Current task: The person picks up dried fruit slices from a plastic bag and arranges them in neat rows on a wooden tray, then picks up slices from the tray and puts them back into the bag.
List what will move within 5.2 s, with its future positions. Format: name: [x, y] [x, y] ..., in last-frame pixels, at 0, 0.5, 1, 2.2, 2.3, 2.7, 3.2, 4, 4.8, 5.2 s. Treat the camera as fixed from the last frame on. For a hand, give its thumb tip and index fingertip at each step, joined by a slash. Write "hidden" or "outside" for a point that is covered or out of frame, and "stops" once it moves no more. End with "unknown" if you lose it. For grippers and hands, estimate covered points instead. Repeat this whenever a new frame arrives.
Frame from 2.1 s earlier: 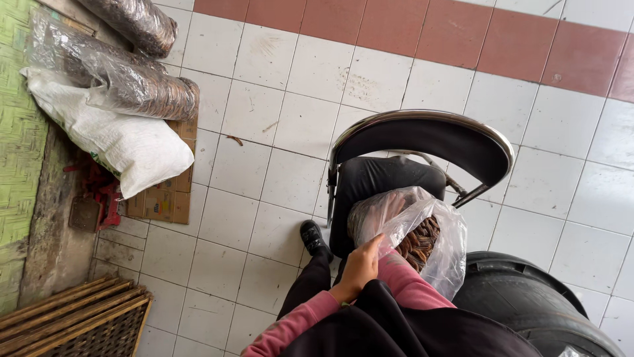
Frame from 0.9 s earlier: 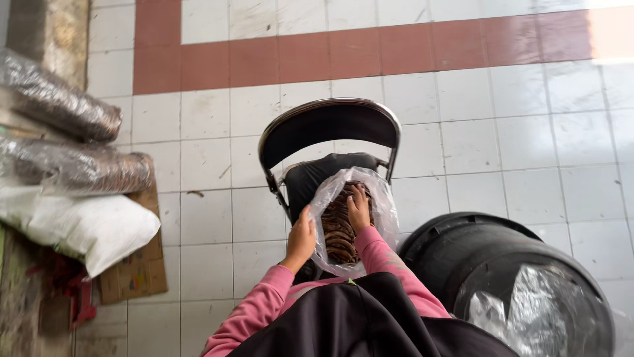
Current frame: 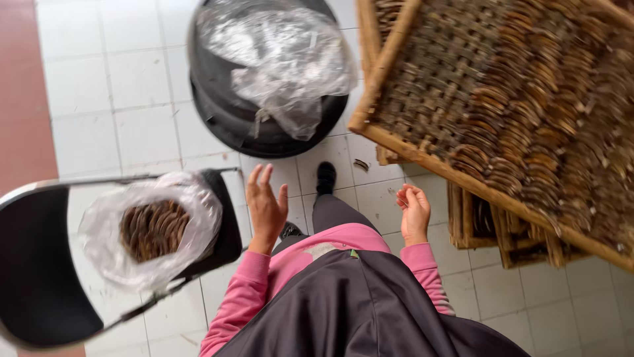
bunch of dark dried fruit slices: [466, 162] [466, 162] [474, 152] [471, 152] [472, 150] [472, 151] [476, 146] [472, 142] [473, 138] [456, 135]
left hand: [284, 188]/[268, 168] [445, 144]/[452, 127] [472, 154]/[485, 136] [471, 154]/[485, 134] [472, 153]/[488, 132] [472, 152]/[493, 128] [474, 144]/[495, 126] [470, 149]/[487, 121] [466, 143]/[485, 121] [450, 133]/[462, 106]
right hand: [409, 190]/[405, 187] [487, 131]/[486, 127] [493, 149]/[495, 143] [484, 157]/[487, 143] [485, 157]/[488, 143] [487, 159]/[489, 143] [488, 152]/[493, 134] [486, 155]/[486, 134] [481, 149]/[485, 129] [462, 145]/[463, 130]

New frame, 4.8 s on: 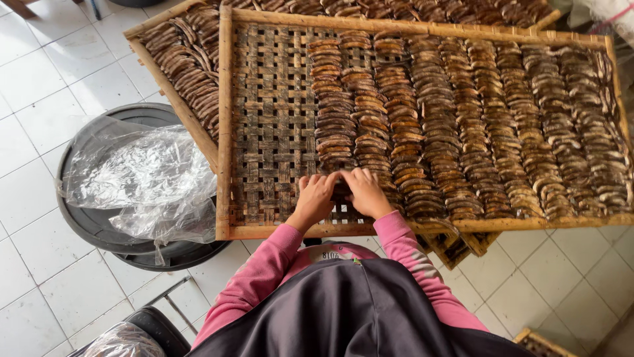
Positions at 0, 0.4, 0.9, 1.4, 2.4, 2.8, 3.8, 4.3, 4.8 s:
clear plastic bag of dried fruit slices: [121, 343] [121, 343] [121, 343] [121, 343] outside outside outside outside outside
bunch of dark dried fruit slices: [341, 185] [312, 199] [188, 283] outside outside outside hidden hidden hidden
left hand: [330, 200]/[336, 173] [301, 207]/[295, 180] [188, 274]/[186, 264] outside/[134, 342] outside outside outside outside outside
right hand: [350, 197]/[343, 176] [320, 210]/[316, 194] [204, 300]/[181, 283] outside/[131, 356] outside outside outside outside outside

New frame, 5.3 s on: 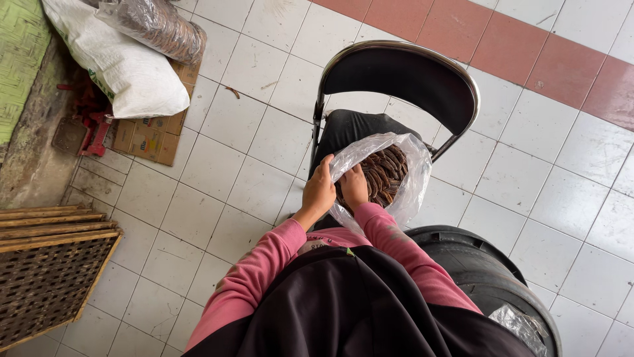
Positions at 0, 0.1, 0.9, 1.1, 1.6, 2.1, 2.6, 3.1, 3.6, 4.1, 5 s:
clear plastic bag of dried fruit slices: [379, 179] [379, 178] [388, 195] [388, 195] [388, 195] [388, 195] [388, 195] [388, 195] hidden hidden hidden
left hand: [330, 182]/[329, 154] [330, 181]/[329, 154] [370, 205]/[350, 169] [397, 288]/[409, 260] outside outside outside outside outside outside outside
right hand: [340, 175]/[341, 167] [337, 182]/[346, 165] [390, 214]/[391, 208] [422, 306]/[426, 301] outside outside outside outside outside outside outside

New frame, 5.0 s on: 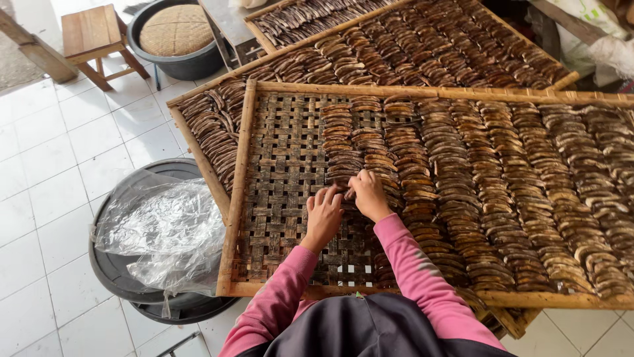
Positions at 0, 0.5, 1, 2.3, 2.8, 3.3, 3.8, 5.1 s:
handful of brown dried fruit slices: [343, 193] [345, 191] [343, 184] [341, 170] [339, 166] [323, 160] [310, 156] outside
left hand: [340, 208]/[340, 194] [333, 208]/[340, 190] [321, 199]/[328, 183] [333, 158]/[336, 148] [333, 163]/[332, 150] [319, 162]/[319, 151] [314, 154]/[308, 148] outside
right hand: [359, 189]/[352, 183] [360, 186]/[351, 177] [359, 183]/[356, 173] [353, 190]/[347, 182] [354, 182]/[350, 172] [394, 185]/[391, 171] [350, 165]/[346, 163] outside

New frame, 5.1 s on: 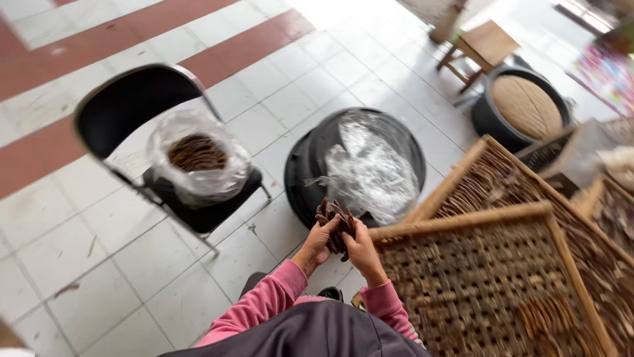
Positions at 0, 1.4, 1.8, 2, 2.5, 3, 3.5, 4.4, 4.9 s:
clear plastic bag of dried fruit slices: [198, 157] [198, 157] [198, 157] [198, 157] [193, 172] [203, 175] [205, 130] stops
handful of brown dried fruit slices: [337, 226] [161, 156] [161, 161] [171, 148] hidden hidden hidden hidden hidden
left hand: [337, 215]/[341, 213] [155, 160]/[147, 158] [154, 158]/[140, 158] [170, 146]/[155, 143] [210, 176]/[212, 171] [199, 172]/[202, 175] [197, 166]/[198, 164] [203, 157]/[189, 149] [271, 112]/[273, 107]
right hand: [343, 230]/[344, 214] [172, 155]/[171, 152] [191, 177]/[182, 166] [200, 167]/[202, 162] [217, 173]/[222, 167] [218, 171]/[213, 174] [219, 168]/[217, 164] [306, 181]/[309, 179] [388, 251]/[389, 250]

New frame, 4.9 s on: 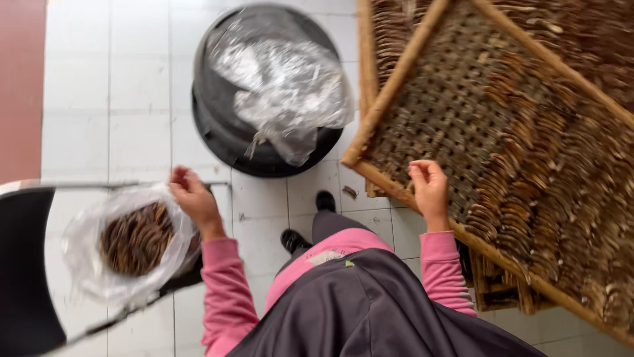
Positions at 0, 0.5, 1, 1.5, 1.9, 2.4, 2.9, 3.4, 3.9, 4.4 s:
bunch of golden-brown dried fruit slices: [505, 79] [505, 79] [505, 79] [492, 72] [497, 78] [479, 78] [490, 75] [477, 65] [494, 64] [498, 60]
left hand: [192, 175]/[188, 168] [441, 145]/[447, 133] [468, 120]/[474, 109] [479, 91]/[483, 84] [468, 92]/[475, 86] [469, 94]/[474, 88] [480, 90]/[488, 84] [478, 65]/[475, 56] [488, 80]/[504, 68] [476, 65]/[485, 54]
right hand: [413, 167]/[412, 165] [486, 149]/[485, 144] [485, 99]/[485, 95] [501, 135]/[503, 132] [503, 86]/[514, 78] [499, 100]/[503, 97] [520, 134]/[519, 132] [493, 85]/[493, 81] [512, 119]/[510, 120] [502, 75]/[509, 68]

